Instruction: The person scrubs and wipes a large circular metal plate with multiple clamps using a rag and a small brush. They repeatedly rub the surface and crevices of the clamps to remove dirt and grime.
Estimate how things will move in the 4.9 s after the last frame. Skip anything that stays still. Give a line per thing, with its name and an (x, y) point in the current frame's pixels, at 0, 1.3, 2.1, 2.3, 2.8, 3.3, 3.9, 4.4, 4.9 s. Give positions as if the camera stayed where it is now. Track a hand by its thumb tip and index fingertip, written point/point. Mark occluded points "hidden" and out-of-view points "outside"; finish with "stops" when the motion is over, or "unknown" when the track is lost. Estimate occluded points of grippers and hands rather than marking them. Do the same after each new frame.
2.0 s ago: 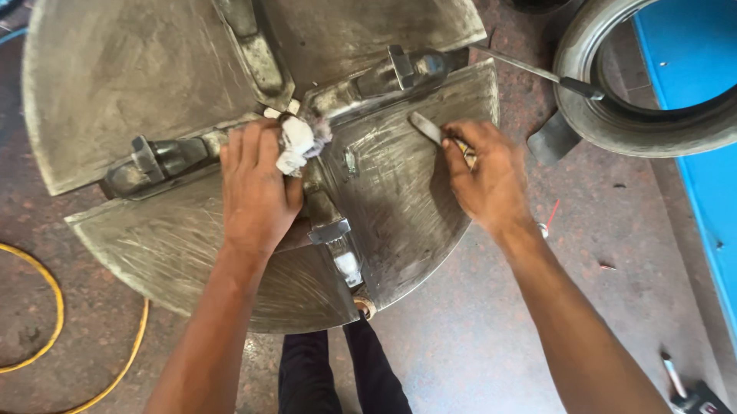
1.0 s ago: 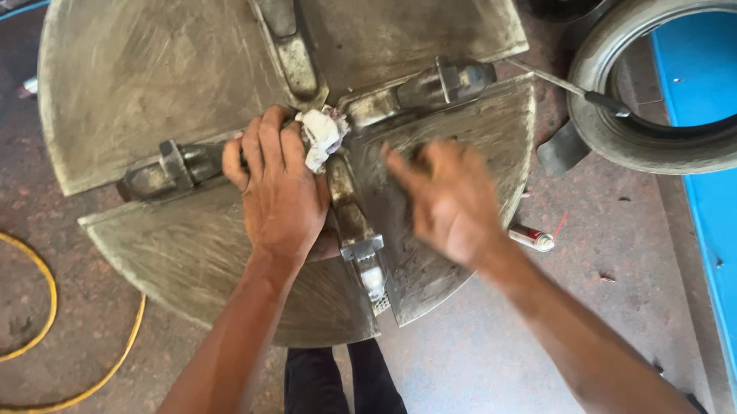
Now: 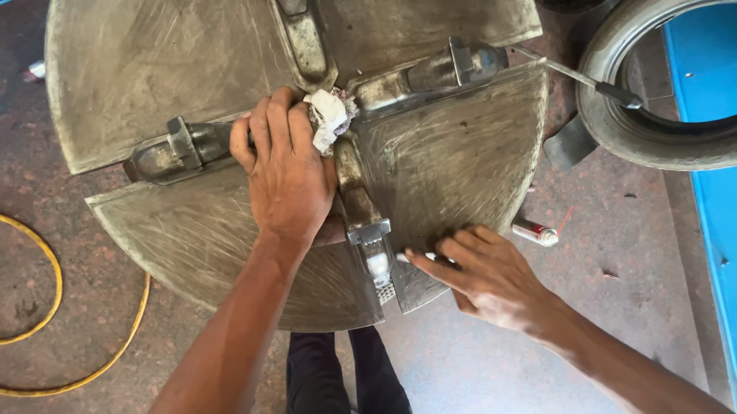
crumpled white rag: (329, 117) (331, 129) (330, 123) (325, 130) (325, 138) (360, 91) (361, 124) (367, 132) (369, 121)
yellow-handled scraper knife: (435, 258) hidden hidden hidden (535, 179) (532, 190) (558, 100) (583, 56) (568, 155)
round metal turntable with clamps: (322, 109) (322, 109) (322, 109) (322, 109) (330, 127) (325, 101) (323, 95) (350, 79) (384, 63)
left hand: (328, 146)/(305, 105) (331, 158)/(308, 114) (332, 155)/(303, 112) (329, 157)/(301, 117) (321, 162)/(305, 115) (373, 110)/(337, 81) (360, 146)/(340, 95) (365, 147)/(355, 99) (368, 140)/(358, 90)
right hand: (443, 273)/(414, 242) (474, 169)/(467, 122) (445, 174)/(441, 119) (468, 155)/(465, 110) (530, 167)/(538, 131) (532, 174)/(529, 154) (539, 102)/(532, 68) (568, 49)/(559, 21) (532, 165)/(520, 144)

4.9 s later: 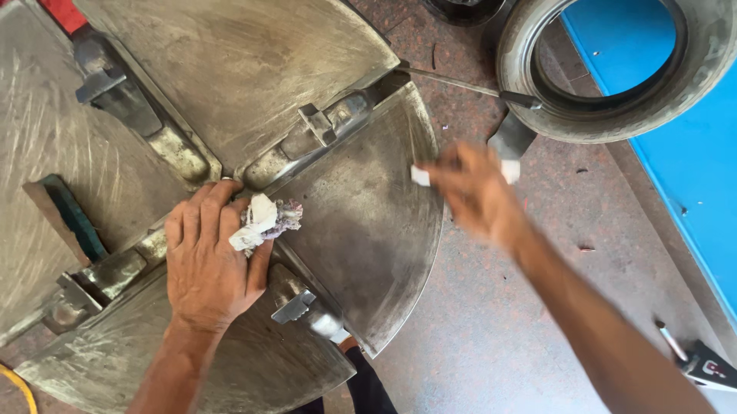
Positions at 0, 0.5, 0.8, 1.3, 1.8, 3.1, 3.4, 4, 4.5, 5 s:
crumpled white rag: (266, 220) (269, 220) (269, 213) (275, 221) (277, 223) (277, 219) (279, 223) (277, 209) (266, 209) (259, 204)
yellow-handled scraper knife: (461, 174) (467, 195) (468, 216) (455, 203) (449, 123) (453, 130) (453, 167) (454, 242) (460, 218) (444, 268)
left hand: (272, 236)/(243, 198) (276, 231)/(250, 194) (274, 230)/(249, 193) (278, 235)/(253, 197) (283, 240)/(257, 203) (286, 240)/(258, 204) (285, 237)/(258, 198) (282, 231)/(255, 195) (273, 226)/(247, 196) (266, 219)/(241, 188)
right hand: (437, 191)/(416, 179) (439, 203)/(425, 193) (441, 220)/(424, 210) (427, 187)/(413, 175) (429, 137)/(414, 111) (421, 139)/(408, 125) (421, 173)/(405, 158) (429, 247)/(413, 237) (432, 221)/(415, 205) (418, 269)/(399, 259)

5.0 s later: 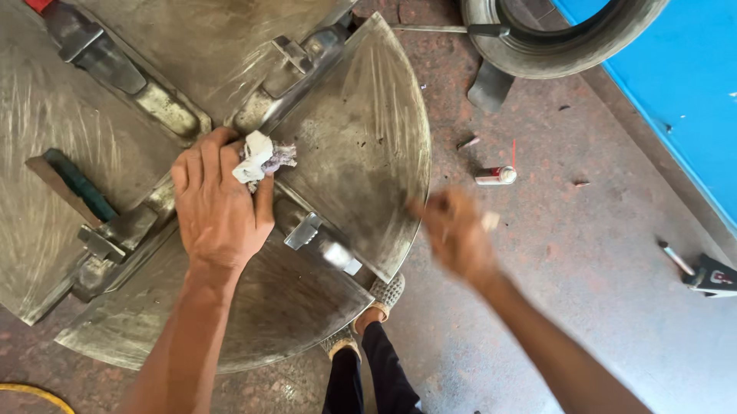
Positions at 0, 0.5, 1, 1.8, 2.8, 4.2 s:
crumpled white rag: (263, 158) (268, 159) (269, 160) (270, 158) (249, 149) (238, 136)
yellow-handled scraper knife: (451, 214) (444, 204) (444, 112) (437, 58) (374, 179) (393, 147)
left hand: (271, 172)/(244, 142) (274, 175)/(243, 143) (275, 181)/(241, 144) (272, 176)/(239, 140) (257, 170)/(215, 145) (248, 166)/(207, 145)
right hand: (426, 217)/(406, 208) (418, 210)/(398, 202) (415, 133)/(413, 126) (403, 62)/(401, 49) (377, 207)/(330, 204) (378, 165)/(369, 167)

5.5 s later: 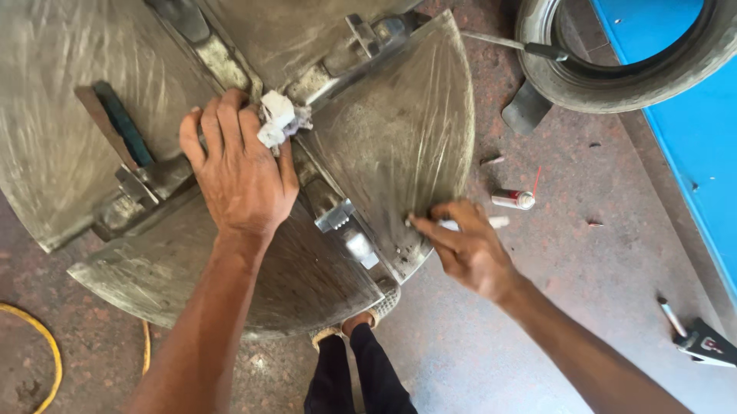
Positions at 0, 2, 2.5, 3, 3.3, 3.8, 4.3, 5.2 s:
crumpled white rag: (282, 118) (281, 115) (287, 136) (287, 121) (285, 135) (446, 270) (461, 233) (512, 163)
yellow-handled scraper knife: (454, 224) (470, 204) (471, 126) (459, 91) (433, 171) (435, 203) (428, 225) (363, 212)
left hand: (286, 142)/(253, 113) (283, 138)/(257, 101) (288, 148)/(262, 115) (286, 148)/(256, 115) (287, 151)/(258, 119) (457, 281)/(451, 260) (443, 285)/(416, 237) (365, 274)/(344, 226)
right hand: (428, 222)/(415, 208) (440, 206)/(442, 188) (449, 115)/(434, 96) (432, 95)/(423, 81) (418, 152)/(412, 132) (449, 186)/(439, 178) (476, 234)/(467, 216) (502, 158)/(533, 148)

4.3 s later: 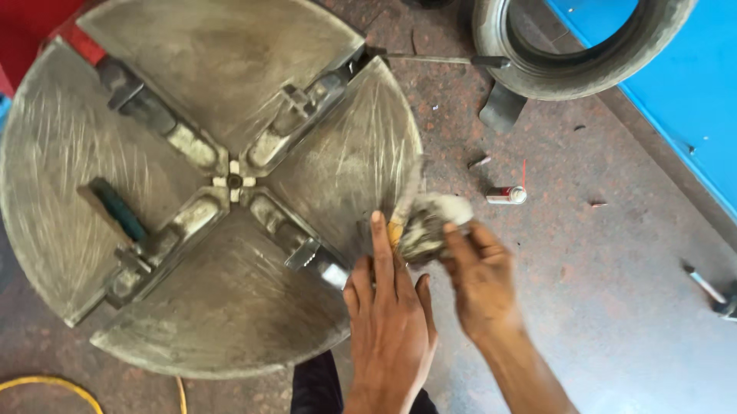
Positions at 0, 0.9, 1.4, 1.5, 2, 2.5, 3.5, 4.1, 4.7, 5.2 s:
crumpled white rag: (434, 225) (467, 150) (357, 219) (325, 200) (411, 23) (392, 219) (279, 177) (311, 155) (304, 193) (376, 172)
yellow-handled scraper knife: (398, 224) (334, 224) (212, 140) (199, 141) (215, 143) (215, 143) (207, 144) (201, 131) (206, 125) (213, 137)
left hand: (424, 277)/(390, 237) (347, 281)/(319, 241) (229, 186)/(207, 161) (231, 190)/(212, 165) (243, 187)/(216, 158) (238, 189)/(218, 166) (228, 190)/(205, 159) (233, 188)/(207, 158) (231, 179)/(210, 151) (234, 187)/(211, 158)
right hand: (447, 223)/(438, 209) (457, 148)/(483, 133) (354, 243)/(327, 225) (336, 224)/(307, 204) (419, 27)/(425, 7) (431, 213)/(395, 198) (298, 171)/(269, 150) (340, 164)/(301, 143) (315, 201)/(283, 190) (382, 149)/(378, 130)

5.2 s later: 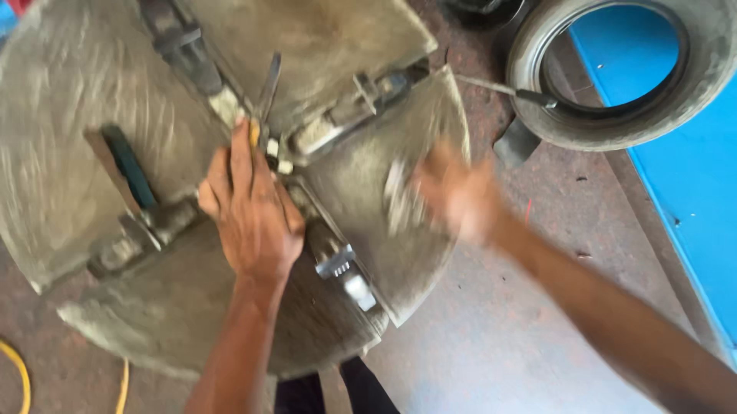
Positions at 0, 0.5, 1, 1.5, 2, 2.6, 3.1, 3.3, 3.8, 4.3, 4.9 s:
crumpled white rag: (408, 193) (432, 125) (399, 222) (389, 219) (405, 207) (423, 243) (431, 236) (385, 216) (391, 249) (445, 94) (385, 164)
yellow-handled scraper knife: (258, 118) (262, 120) (255, 118) (251, 124) (241, 124) (276, 183) (256, 201) (247, 196) (246, 200) (255, 214) (143, 222)
round metal turntable with clamps: (271, 162) (271, 162) (271, 162) (271, 162) (265, 174) (272, 185) (247, 167) (267, 155) (277, 171) (288, 185) (288, 185)
left hand: (266, 177)/(249, 140) (271, 179)/(253, 141) (267, 180)/(246, 139) (267, 181)/(245, 143) (266, 188)/(241, 141) (294, 238)/(272, 211) (272, 245)/(250, 224) (270, 246)/(249, 224) (253, 252)/(235, 221) (258, 264)/(240, 233) (159, 255)/(159, 249)
right hand: (421, 173)/(421, 152) (450, 127)/(452, 120) (407, 254)/(405, 228) (396, 248)/(397, 230) (401, 206)/(410, 178) (441, 261)/(429, 224) (454, 249)/(438, 217) (405, 233)/(386, 207) (396, 252)/(395, 254) (465, 123)/(458, 84) (413, 176)/(386, 147)

